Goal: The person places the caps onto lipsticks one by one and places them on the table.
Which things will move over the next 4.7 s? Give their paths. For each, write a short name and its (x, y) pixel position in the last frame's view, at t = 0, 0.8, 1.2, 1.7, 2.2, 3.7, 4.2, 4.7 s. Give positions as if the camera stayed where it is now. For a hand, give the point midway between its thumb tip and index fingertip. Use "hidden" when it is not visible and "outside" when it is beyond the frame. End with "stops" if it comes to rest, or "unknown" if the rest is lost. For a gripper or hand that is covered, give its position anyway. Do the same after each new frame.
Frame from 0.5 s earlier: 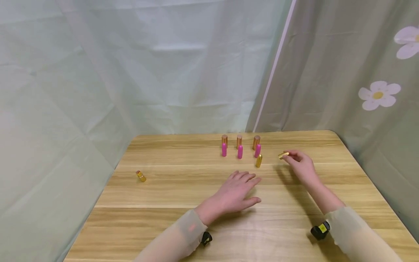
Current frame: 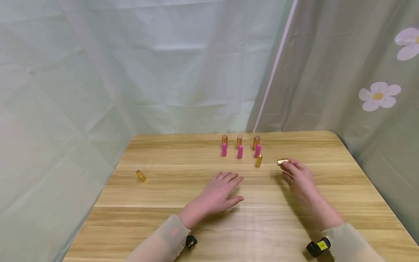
gold lipstick cap: (282, 162) (281, 164) (281, 165) (280, 166) (279, 166) (277, 166) (272, 165) (265, 166)
gold lipstick tube: (141, 175) (141, 175) (141, 175) (141, 175) (141, 176) (185, 169) (207, 169) (214, 170)
left hand: (236, 188) (188, 169) (138, 159) (132, 175) (133, 177) (179, 172) (200, 174) (206, 172)
right hand: (277, 161) (274, 163) (275, 164) (274, 165) (273, 166) (271, 166) (266, 164) (258, 166)

